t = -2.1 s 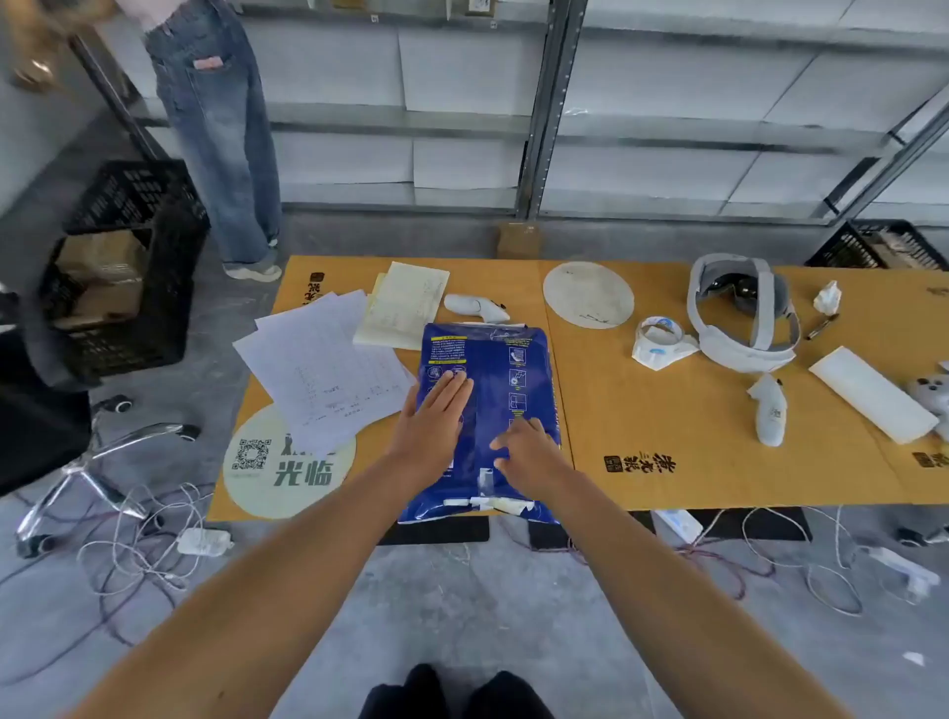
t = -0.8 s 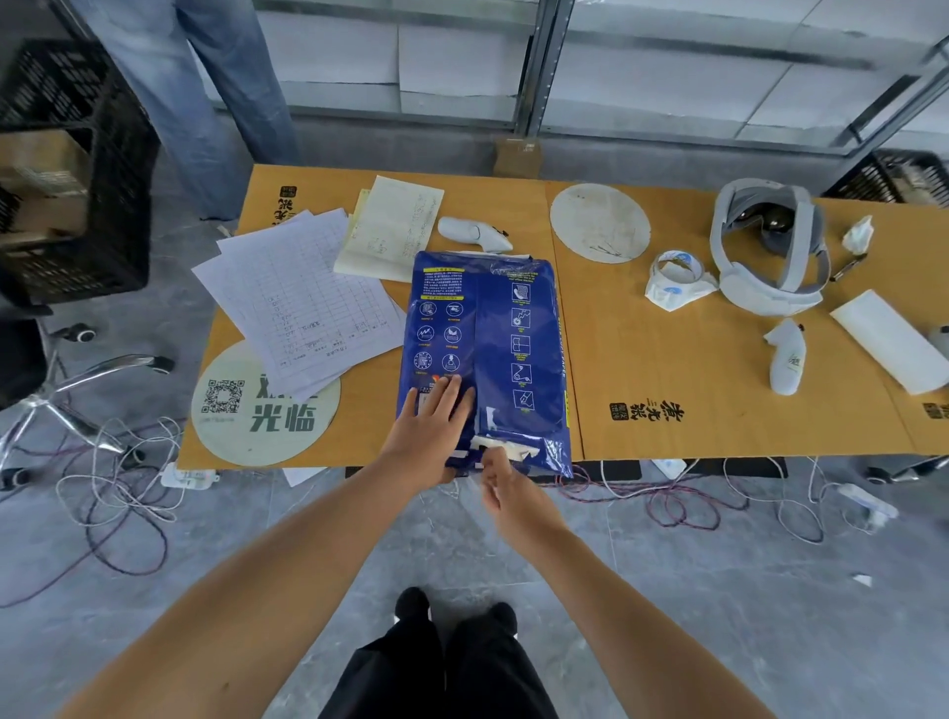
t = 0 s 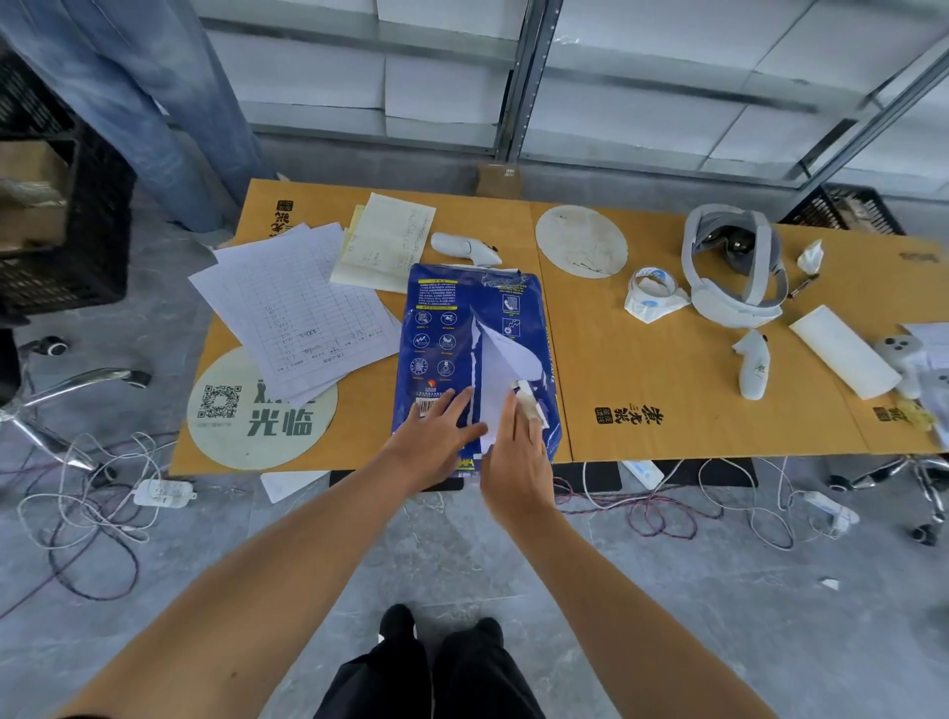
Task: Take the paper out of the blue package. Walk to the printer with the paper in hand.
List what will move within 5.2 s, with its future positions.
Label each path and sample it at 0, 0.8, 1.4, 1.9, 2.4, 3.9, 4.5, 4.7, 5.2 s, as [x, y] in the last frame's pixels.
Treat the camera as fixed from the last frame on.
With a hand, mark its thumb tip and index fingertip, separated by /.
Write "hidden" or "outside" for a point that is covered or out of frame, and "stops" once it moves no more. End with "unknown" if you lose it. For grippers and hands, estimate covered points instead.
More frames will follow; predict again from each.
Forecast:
blue paper package: [477, 366] [478, 360] [479, 359] [481, 359] [480, 358] [472, 339] stops
stack of blank white paper: hidden [480, 403] [480, 403] [480, 400] [482, 403] [478, 457] [484, 476] [483, 491] [495, 574]
left hand: [457, 447]/[482, 420] [411, 436]/[442, 417] [416, 433]/[410, 423] [403, 431]/[411, 432] [409, 431]/[416, 434] [426, 475]/[432, 476] [411, 473]/[423, 479] [410, 495]/[426, 502] [420, 595]/[427, 606]
right hand: [494, 444]/[517, 387] [510, 432]/[523, 406] [546, 431]/[546, 432] [547, 435]/[562, 434] [544, 438]/[555, 431] [540, 490]/[531, 486] [548, 467]/[537, 475] [548, 477]/[539, 468] [568, 556]/[559, 529]

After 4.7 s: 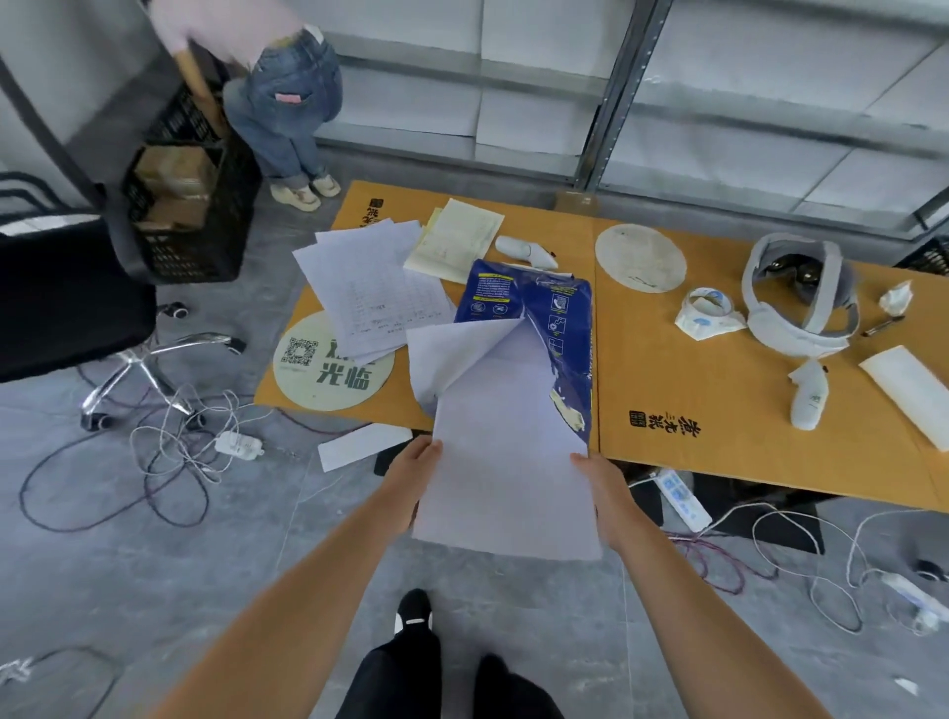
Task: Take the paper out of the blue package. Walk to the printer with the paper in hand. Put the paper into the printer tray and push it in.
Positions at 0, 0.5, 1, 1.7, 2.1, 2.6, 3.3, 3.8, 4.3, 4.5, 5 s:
stack of blank white paper: [507, 460] [506, 529] [492, 545] outside hidden hidden hidden hidden hidden hidden hidden
left hand: [440, 445]/[453, 455] [434, 520]/[438, 532] [415, 504]/[439, 500] outside unknown
right hand: [569, 456]/[563, 448] [575, 525]/[571, 501] [568, 561]/[569, 531] outside unknown

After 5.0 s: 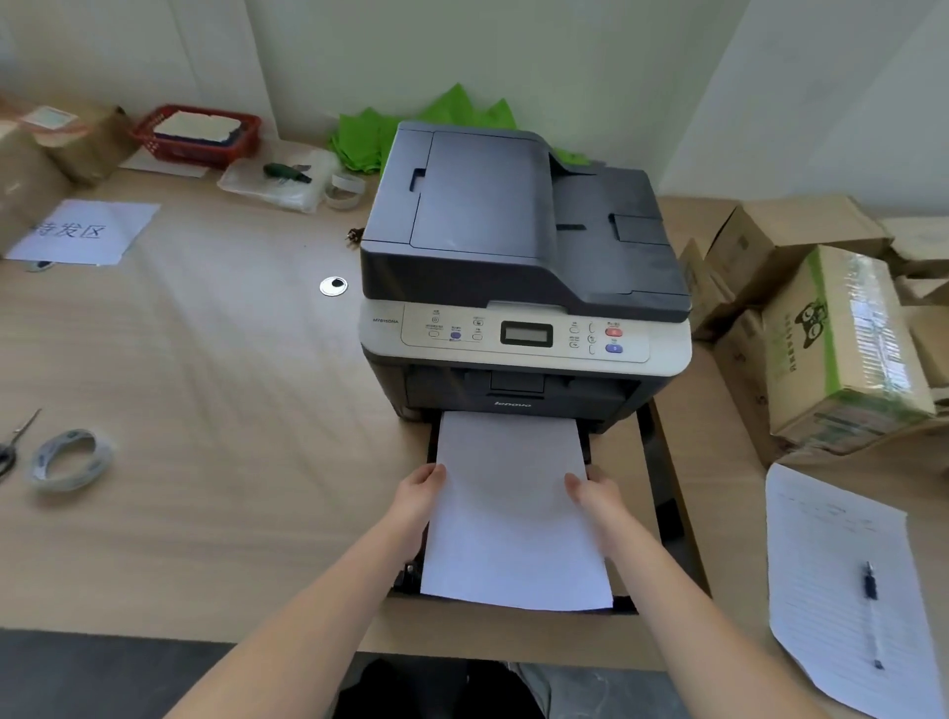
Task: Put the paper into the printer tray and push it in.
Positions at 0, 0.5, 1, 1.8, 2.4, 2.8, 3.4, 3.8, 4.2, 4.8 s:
stack of blank white paper: [513, 507] [511, 489] stops
left hand: [444, 467]/[452, 472] [448, 441]/[442, 438] [444, 437]/[447, 441] [440, 470]/[441, 458] [455, 472]/[427, 443] [479, 539]/[415, 460] [424, 462]/[426, 463] [414, 488]/[421, 481] [430, 494]/[419, 486] [427, 492]/[416, 485]
right hand: [568, 478]/[576, 473] [563, 448]/[573, 441] [560, 454]/[571, 447] [561, 478]/[567, 461] [529, 496]/[572, 446] [514, 547]/[540, 466] [607, 464]/[600, 461] [592, 501]/[591, 501] [579, 503]/[582, 504] [580, 504]/[579, 513]

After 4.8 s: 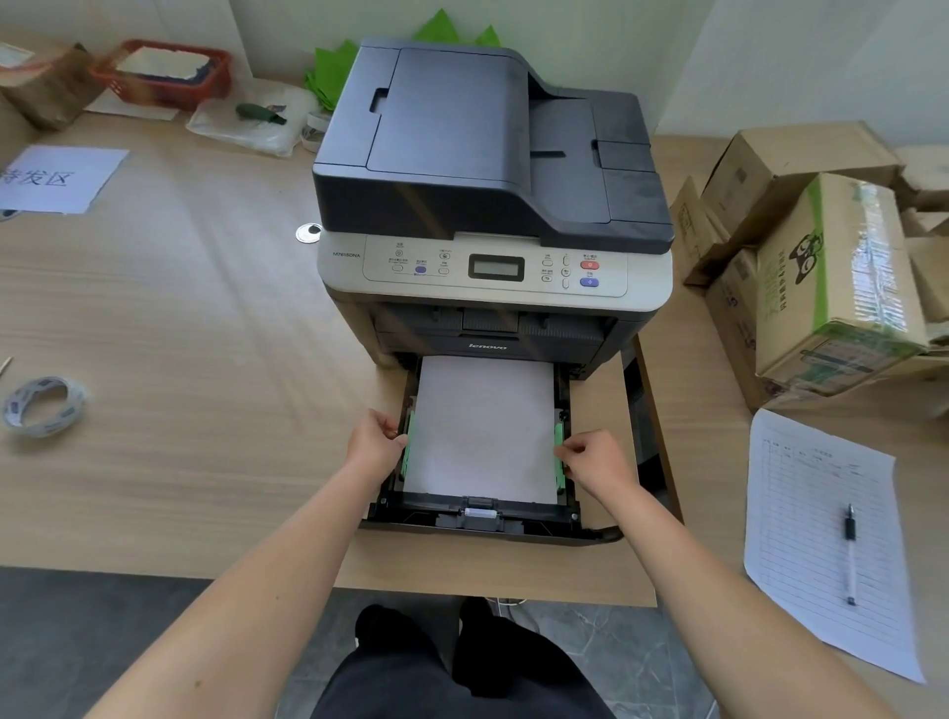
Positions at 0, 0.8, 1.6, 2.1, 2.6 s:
black printer paper tray: [482, 492] [478, 490] [483, 399] [487, 357] [489, 356]
left hand: [402, 436]/[391, 430] [355, 472]/[346, 496] [381, 415]/[349, 418] [384, 371]/[385, 371] [402, 356]/[389, 373]
right hand: [557, 447]/[556, 457] [592, 513]/[597, 519] [574, 424]/[598, 436] [577, 373]/[573, 397] [563, 359]/[561, 387]

